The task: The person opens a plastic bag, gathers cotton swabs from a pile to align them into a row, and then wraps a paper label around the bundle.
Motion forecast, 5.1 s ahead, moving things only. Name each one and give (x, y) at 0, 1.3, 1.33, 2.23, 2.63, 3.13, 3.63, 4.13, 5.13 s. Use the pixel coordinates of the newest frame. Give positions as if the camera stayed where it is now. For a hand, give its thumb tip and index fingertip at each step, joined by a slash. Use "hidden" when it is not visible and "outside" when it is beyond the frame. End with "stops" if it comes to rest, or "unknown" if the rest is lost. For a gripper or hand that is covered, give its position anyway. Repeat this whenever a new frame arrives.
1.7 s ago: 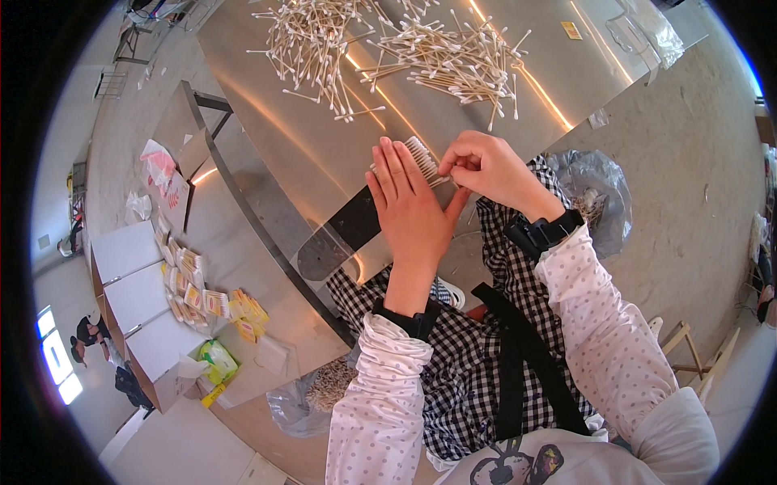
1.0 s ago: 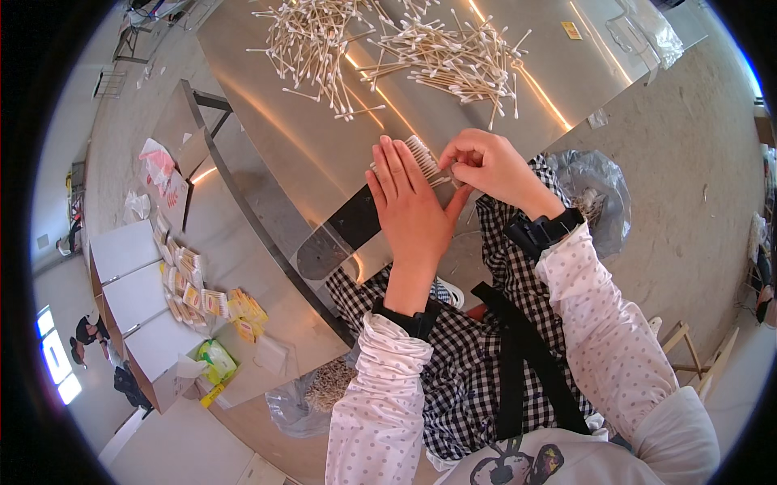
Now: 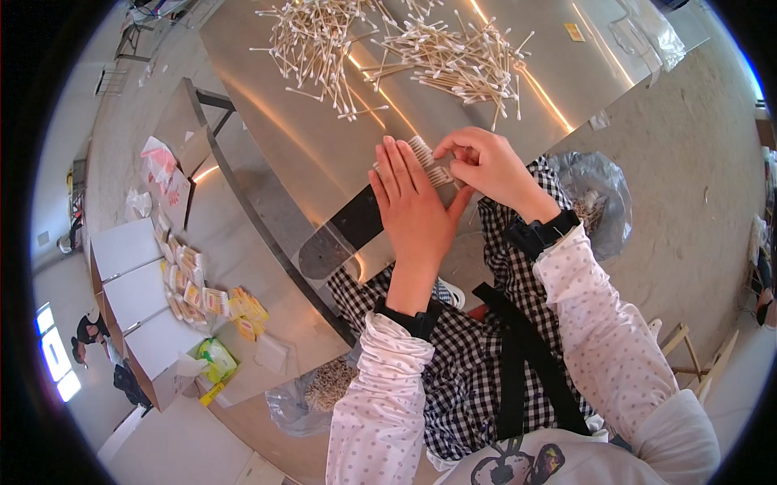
row of cotton swabs: (419, 165) (419, 166) (419, 166) (420, 166) (423, 172) (410, 178) (370, 212) (370, 216) (354, 224)
a few cotton swabs: hidden hidden hidden hidden (406, 137) (423, 108) stops
right hand: (454, 166)/(443, 158) (451, 162)/(435, 149) (451, 162)/(435, 149) (449, 158)/(432, 144) (421, 136)/(417, 134) (450, 130)/(432, 117) (381, 161)/(371, 149) (366, 183)/(344, 148) (348, 192)/(325, 164)

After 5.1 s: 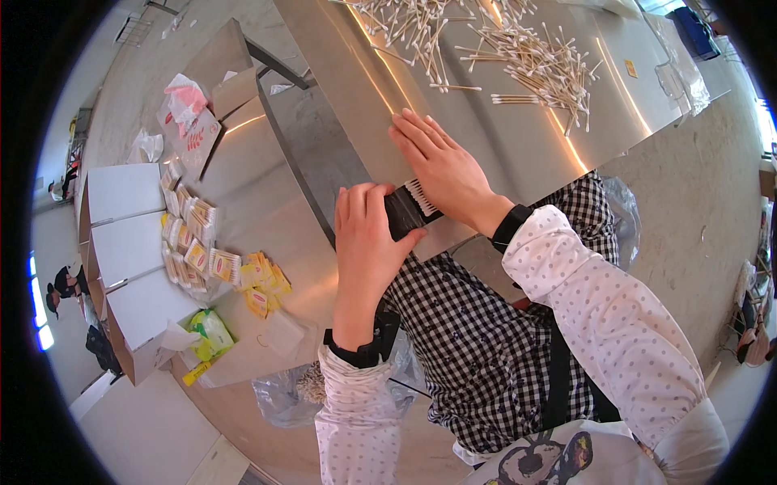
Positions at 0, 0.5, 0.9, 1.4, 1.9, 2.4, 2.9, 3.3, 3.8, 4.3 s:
row of cotton swabs: (426, 195) (427, 197) (401, 212) (408, 212) stops
small clear plastic bag: (384, 219) (386, 219) (385, 221) (371, 228) stops
yellow paper label: hidden hidden hidden hidden (263, 289) (261, 292) (254, 297) (388, 263) (427, 195) (422, 197)
left hand: (412, 232)/(389, 191) (414, 231)/(391, 193) (416, 228)/(390, 187) (272, 302)/(255, 295) (269, 293)/(257, 291) (260, 298)/(256, 298) (257, 303)/(254, 306) (383, 263)/(380, 269) (367, 220)/(328, 210) (384, 211)/(359, 210)
right hand: (414, 164)/(396, 130) (418, 166)/(394, 132) (390, 178)/(367, 147) (485, 147)/(474, 125) (473, 151)/(462, 128) (472, 153)/(461, 130) (471, 150)/(462, 127) (427, 244)/(419, 243) (437, 186)/(441, 175) (430, 188)/(438, 175)

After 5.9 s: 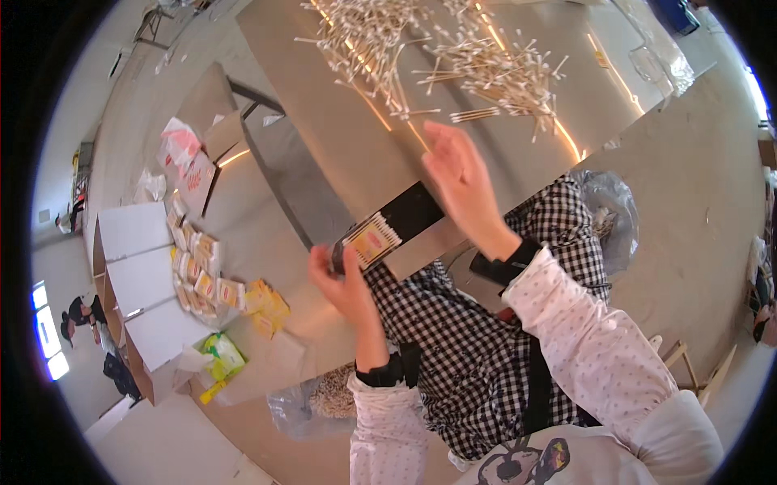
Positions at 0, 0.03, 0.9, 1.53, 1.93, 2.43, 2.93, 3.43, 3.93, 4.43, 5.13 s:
left hand: (351, 244)/(325, 242) (349, 245)/(320, 242) (456, 188)/(427, 153) (447, 186)/(438, 155) (452, 186)/(446, 172) (456, 183)/(450, 174) (453, 185)/(448, 179) (455, 186)/(447, 164) (453, 185)/(450, 170) (452, 192)/(446, 161) (487, 179)/(437, 139)
right hand: (429, 156)/(426, 131) (447, 144)/(443, 118) (472, 181)/(462, 172) (460, 183)/(444, 144) (489, 172)/(474, 123) (501, 154)/(485, 129) (505, 113)/(501, 112) (489, 162)/(469, 148) (497, 144)/(494, 143) (501, 129)/(496, 115) (498, 137)/(490, 128)

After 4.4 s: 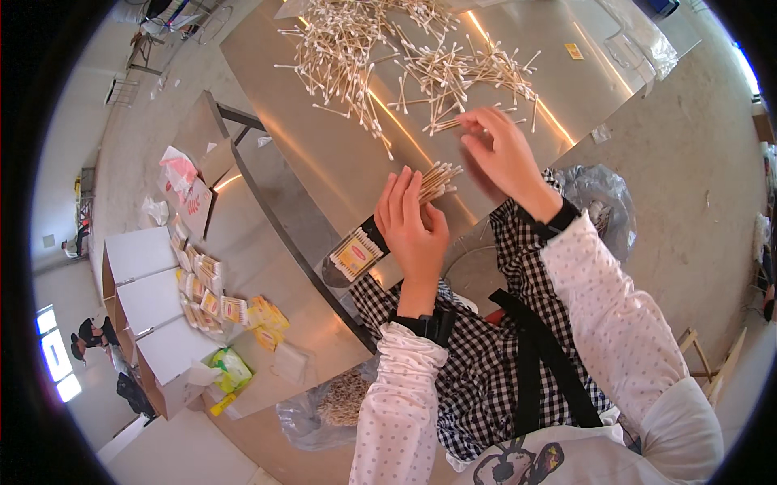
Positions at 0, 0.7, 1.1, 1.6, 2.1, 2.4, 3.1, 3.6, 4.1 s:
bunch of cotton swabs: (435, 183) (443, 168) (439, 177) (443, 177) (445, 181) (447, 177) (446, 186) stops
left hand: (429, 203)/(420, 174) (464, 187)/(410, 152) (468, 191)/(412, 159) (463, 194)/(415, 159) (457, 202)/(413, 166) (460, 200)/(414, 160) (518, 285)/(505, 257) (542, 311)/(529, 285) (584, 355)/(567, 312)
right hand: (471, 136)/(464, 123) (468, 144)/(460, 136) (554, 166)/(533, 157) (469, 197)/(465, 189) (487, 120)/(470, 124) (467, 138)/(461, 143) (512, 103)/(487, 120) (538, 139)/(495, 144) (742, 159)/(738, 158)

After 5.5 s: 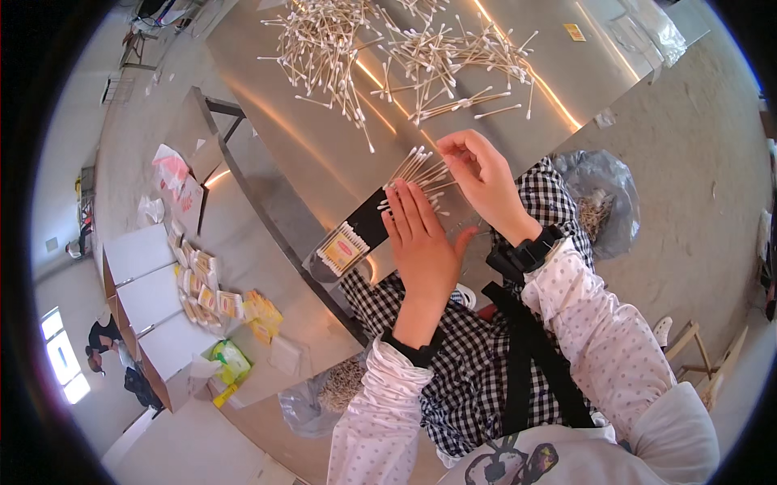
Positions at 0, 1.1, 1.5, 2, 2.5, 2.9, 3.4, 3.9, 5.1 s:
left hand: (469, 226)/(408, 185) (439, 215)/(377, 165) (407, 220)/(399, 206) (404, 222)/(397, 221) (402, 233)/(397, 233) (411, 224)/(404, 223) (413, 221)/(409, 215) (414, 222)/(411, 217) (428, 195)/(403, 160)
right hand: (446, 158)/(442, 147) (455, 158)/(445, 139) (443, 196)/(418, 163) (438, 192)/(425, 182) (438, 183)/(427, 179) (437, 182)/(427, 179) (438, 185)/(428, 179) (432, 193)/(427, 179) (449, 148)/(445, 132)

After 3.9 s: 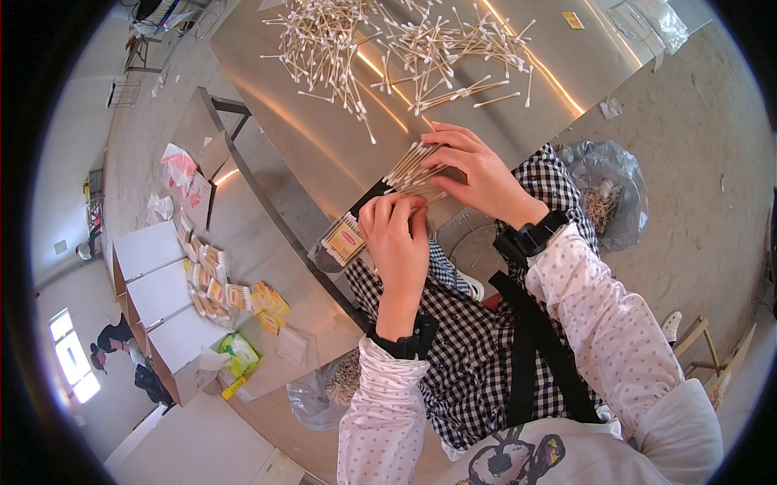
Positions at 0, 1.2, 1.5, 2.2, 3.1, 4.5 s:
bunch of cotton swabs: (415, 173) (426, 168) (436, 171) hidden (420, 172) (412, 177)
left hand: (421, 211)/(417, 206) (433, 184)/(408, 149) (482, 192)/(415, 148) unknown
right hand: (437, 182)/(432, 168) (453, 136)/(450, 121) (460, 130)/(453, 119) (457, 133)/(450, 123) (453, 136)/(449, 128) (432, 128)/(415, 121)

